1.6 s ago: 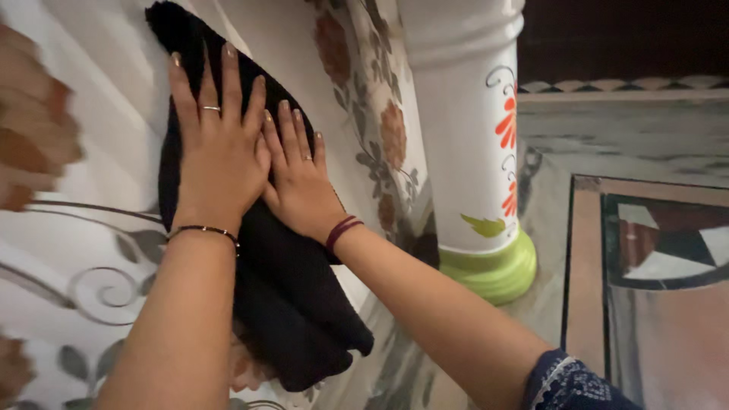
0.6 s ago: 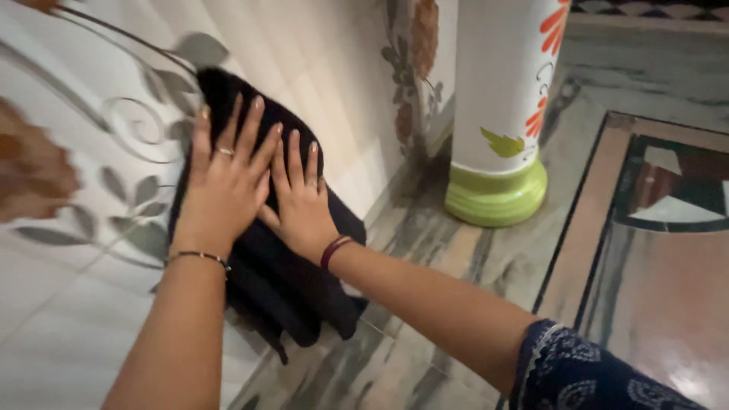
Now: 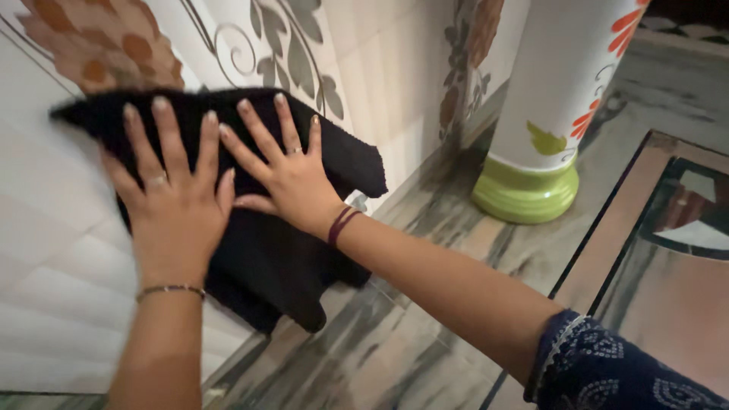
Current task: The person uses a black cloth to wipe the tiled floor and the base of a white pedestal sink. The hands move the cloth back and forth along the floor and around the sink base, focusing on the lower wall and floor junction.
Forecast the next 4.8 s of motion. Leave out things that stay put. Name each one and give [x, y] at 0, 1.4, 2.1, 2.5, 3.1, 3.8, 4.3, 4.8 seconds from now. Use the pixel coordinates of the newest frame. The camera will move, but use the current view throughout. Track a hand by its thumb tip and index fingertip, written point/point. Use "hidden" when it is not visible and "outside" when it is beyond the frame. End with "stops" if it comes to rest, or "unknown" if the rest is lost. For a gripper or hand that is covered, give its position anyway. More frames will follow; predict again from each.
black cloth: [245, 199] [184, 273] [244, 361] [266, 373] [324, 345] [385, 265] [385, 296] [335, 360]
left hand: [229, 175]/[204, 130] [176, 279]/[96, 262] [236, 359]/[187, 374] [249, 381]/outside [314, 338]/[276, 380] [388, 262]/[351, 273] [383, 300]/[356, 291] [332, 373]/[302, 359]
right hand: [236, 204]/[223, 131] [203, 283]/[129, 252] [250, 357]/[214, 357] [259, 372]/[229, 393] [319, 335]/[292, 357] [384, 265]/[359, 261] [385, 296]/[367, 270] [336, 363]/[315, 335]

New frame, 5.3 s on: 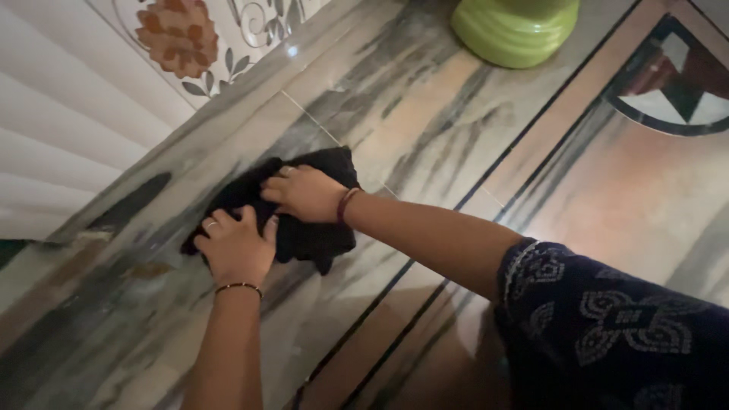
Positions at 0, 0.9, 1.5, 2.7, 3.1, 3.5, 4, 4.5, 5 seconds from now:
black cloth: [281, 211] [261, 192] [181, 140] outside hidden hidden hidden hidden outside
left hand: [273, 222]/[244, 217] [205, 163]/[198, 164] [48, 60]/[31, 28] outside unknown
right hand: [279, 216]/[267, 197] [244, 152]/[222, 119] [156, 15]/outside unknown

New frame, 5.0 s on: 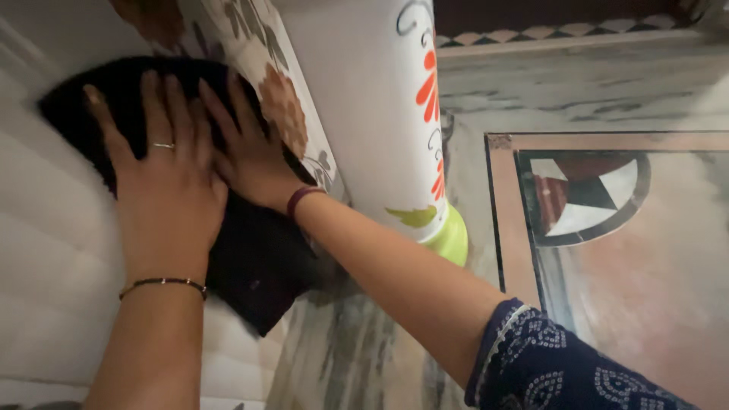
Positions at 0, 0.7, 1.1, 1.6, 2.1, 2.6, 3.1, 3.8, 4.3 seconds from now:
black cloth: [199, 182] [282, 275] [299, 326] [289, 392] [302, 346] [308, 312] outside outside [332, 392]
left hand: [211, 162]/[192, 93] [289, 260]/[285, 220] [300, 322]/[297, 288] [282, 399]/[281, 358] [305, 322]/[306, 286] [312, 290]/[316, 256] [299, 394]/[297, 358] outside [331, 381]/[309, 361]
right hand: [205, 151]/[202, 88] [278, 257]/[288, 211] [295, 331]/[299, 284] [276, 403]/[286, 348] [282, 334]/[284, 298] [293, 299]/[293, 275] [281, 396]/[279, 362] outside [318, 366]/[302, 349]

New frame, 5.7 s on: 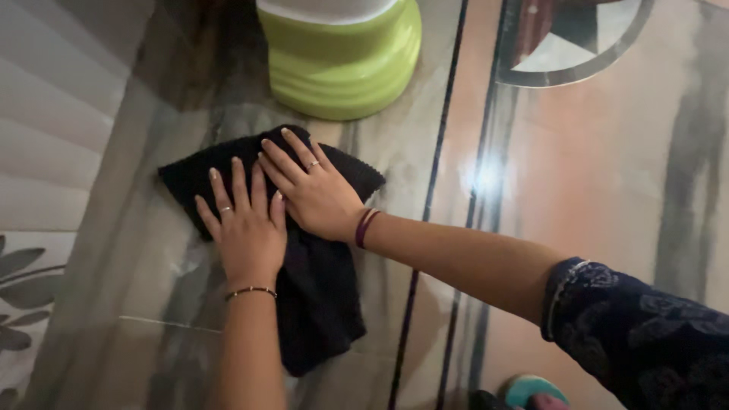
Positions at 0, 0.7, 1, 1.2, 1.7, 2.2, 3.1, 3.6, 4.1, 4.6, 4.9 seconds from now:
black cloth: [282, 228] [246, 207] [223, 279] [211, 313] [270, 290] [239, 272] [137, 299] [167, 307] [156, 307] stops
left hand: [279, 194]/[255, 161] [215, 188]/[185, 158] [185, 281]/[148, 253] [183, 321]/[140, 308] [243, 266]/[200, 252] [166, 263]/[152, 236] [50, 337]/[36, 320] [123, 360]/[85, 339] [90, 349]/[5, 330] [77, 350]/[5, 325] [78, 354]/[7, 330]
right hand: [286, 199]/[263, 156] [215, 184]/[191, 146] [179, 270]/[153, 244] [177, 316]/[135, 302] [240, 269]/[198, 243] [186, 241]/[159, 229] [77, 307]/[55, 293] [127, 327]/[86, 317] [104, 310]/[66, 288] stops

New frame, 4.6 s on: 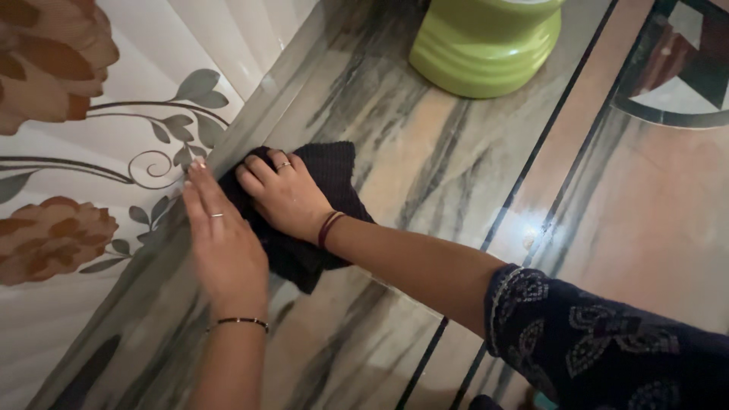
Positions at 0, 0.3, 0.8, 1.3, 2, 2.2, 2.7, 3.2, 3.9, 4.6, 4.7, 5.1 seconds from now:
left hand: [238, 219]/[205, 178] [238, 223]/[204, 183] [240, 228]/[210, 184] [243, 239]/[216, 196] [227, 228]/[198, 175] [223, 228]/[192, 173] [191, 215]/[197, 167] [224, 208]/[200, 163] [233, 219]/[203, 174] [239, 212]/[209, 165] [236, 205]/[211, 154] [242, 209]/[209, 160]

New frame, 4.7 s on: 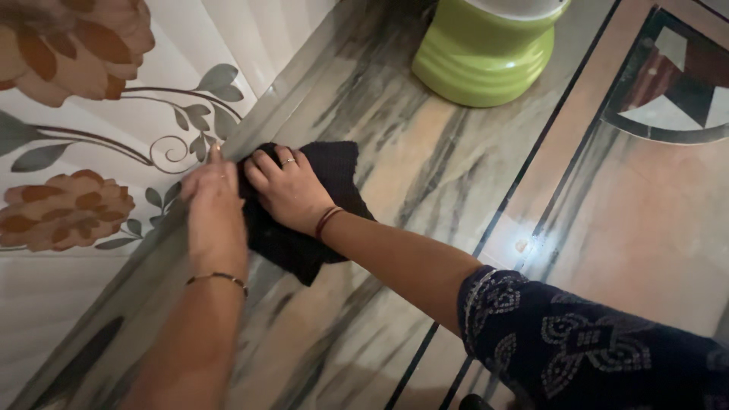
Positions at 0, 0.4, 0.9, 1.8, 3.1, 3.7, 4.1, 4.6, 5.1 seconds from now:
black cloth: [297, 210] [298, 208] [295, 210] [295, 208] [256, 183] [295, 249] [277, 304] outside [57, 312]
left hand: [235, 193]/[215, 141] [241, 197]/[212, 145] [244, 200]/[204, 156] [240, 192]/[215, 144] [209, 170]/[201, 138] [254, 259]/[233, 249] [188, 280]/[201, 245] outside [54, 340]/outside
right hand: [258, 193]/[248, 161] [259, 192]/[248, 161] [258, 193]/[247, 161] [258, 192]/[248, 160] [243, 146]/[240, 101] [275, 240]/[258, 213] [256, 250]/[235, 212] outside [93, 278]/[48, 226]

